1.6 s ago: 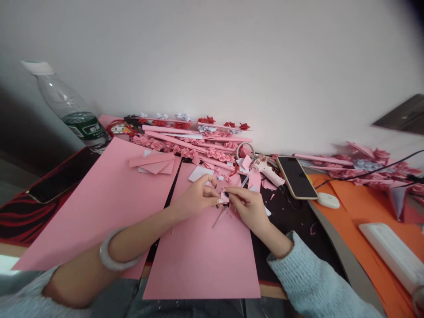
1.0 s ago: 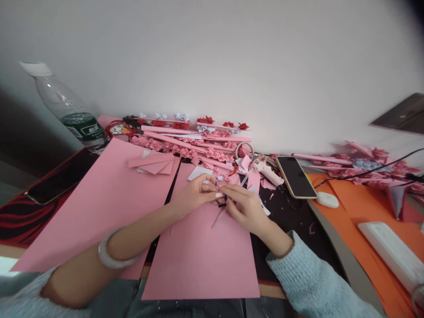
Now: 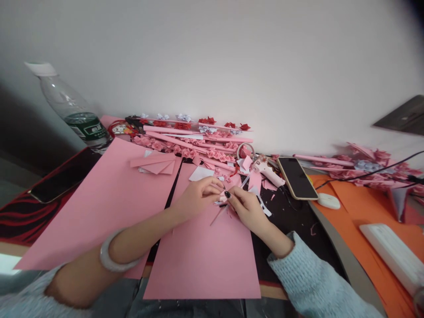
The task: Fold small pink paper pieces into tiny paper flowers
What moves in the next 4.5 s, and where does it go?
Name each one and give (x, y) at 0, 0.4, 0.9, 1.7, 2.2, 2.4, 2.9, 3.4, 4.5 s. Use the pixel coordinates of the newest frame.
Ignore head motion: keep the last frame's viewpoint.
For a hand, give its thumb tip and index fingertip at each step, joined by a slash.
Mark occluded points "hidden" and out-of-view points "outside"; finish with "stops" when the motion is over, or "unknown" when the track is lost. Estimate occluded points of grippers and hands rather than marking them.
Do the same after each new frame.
left hand: (224, 197)/(222, 190) (223, 197)/(221, 200) (220, 193)/(218, 204) (226, 199)/(222, 210) (228, 200)/(227, 203) (224, 195)/(226, 195) (223, 192)/(225, 189) stops
right hand: (229, 194)/(228, 203) (229, 194)/(233, 206) (229, 195)/(232, 207) (230, 195)/(234, 208) (233, 192)/(237, 204) (233, 193)/(230, 194) (233, 193)/(225, 188) stops

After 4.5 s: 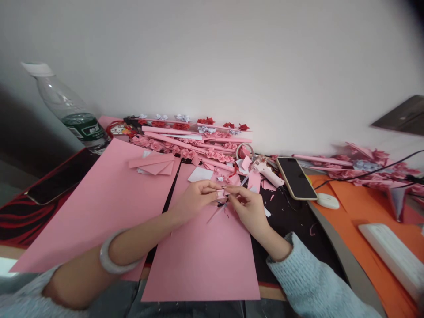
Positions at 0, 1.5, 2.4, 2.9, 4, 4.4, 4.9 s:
right hand: (231, 194)/(224, 189) (236, 192)/(228, 186) (226, 197)/(235, 208) (229, 194)/(228, 200) (228, 199)/(230, 207) stops

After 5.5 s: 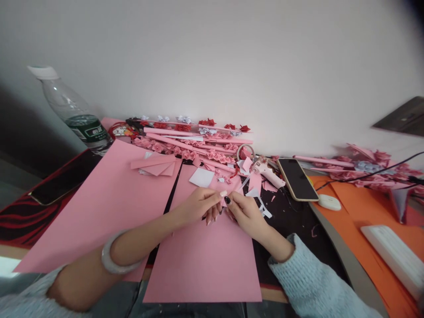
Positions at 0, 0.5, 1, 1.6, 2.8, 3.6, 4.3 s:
left hand: (224, 191)/(220, 210) (225, 197)/(222, 211) (225, 197)/(221, 212) (229, 203)/(220, 214) (223, 198)/(219, 209) (221, 196)/(219, 205) (221, 194)/(220, 205)
right hand: (227, 200)/(232, 212) (228, 198)/(232, 213) (228, 199)/(231, 213) (228, 198)/(231, 213) (231, 194)/(237, 207) (232, 196)/(235, 208) (231, 198)/(226, 189)

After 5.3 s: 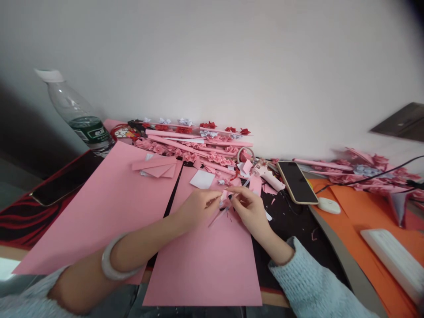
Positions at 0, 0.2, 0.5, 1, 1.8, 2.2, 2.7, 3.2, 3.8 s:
left hand: (220, 197)/(217, 209) (222, 197)/(222, 208) (227, 198)/(230, 206) (224, 193)/(229, 198) (224, 193)/(228, 197) (227, 196)/(230, 199) (227, 203)/(229, 207) (226, 201)/(228, 204) (221, 195)/(225, 191)
right hand: (234, 198)/(227, 191) (235, 197)/(227, 191) (235, 197)/(227, 193) (234, 202)/(224, 193) (234, 205)/(222, 193) (238, 200)/(228, 191) (230, 197)/(235, 211) (230, 198)/(235, 211) (234, 201)/(237, 208)

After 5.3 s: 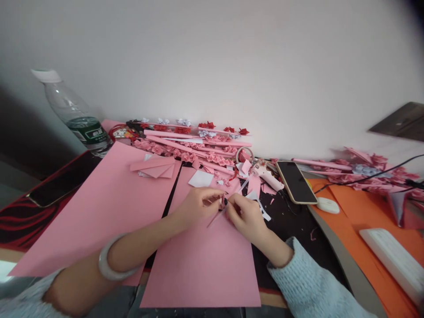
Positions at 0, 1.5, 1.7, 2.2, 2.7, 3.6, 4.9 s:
left hand: (220, 201)/(228, 196) (223, 196)/(219, 215) (225, 198)/(218, 215) (226, 199)/(216, 215) (226, 199)/(216, 215) (227, 201)/(216, 215) (226, 196)/(230, 203)
right hand: (229, 204)/(230, 211) (229, 204)/(230, 214) (230, 203)/(231, 214) (228, 203)/(228, 213) (228, 202)/(228, 213) (229, 201)/(230, 213) (230, 200)/(227, 196)

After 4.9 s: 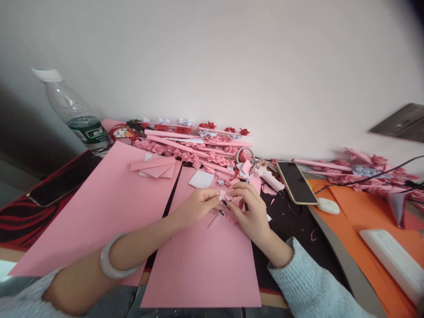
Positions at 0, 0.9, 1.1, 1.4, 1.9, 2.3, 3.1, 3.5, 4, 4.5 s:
left hand: (227, 196)/(230, 203) (227, 199)/(230, 206) (228, 200)/(232, 205) (229, 201)/(233, 207) (229, 204)/(227, 212) (230, 202)/(230, 209) (228, 202)/(231, 208) (227, 205)/(232, 212) (227, 200)/(230, 207) (226, 197)/(230, 205)
right hand: (231, 200)/(228, 196) (231, 195)/(233, 201) (232, 194)/(234, 199) (233, 195)/(234, 199) (230, 198)/(233, 204) (233, 193)/(235, 198) (232, 195)/(234, 206) (235, 193)/(234, 197) (233, 196)/(234, 197) (232, 197)/(236, 203)

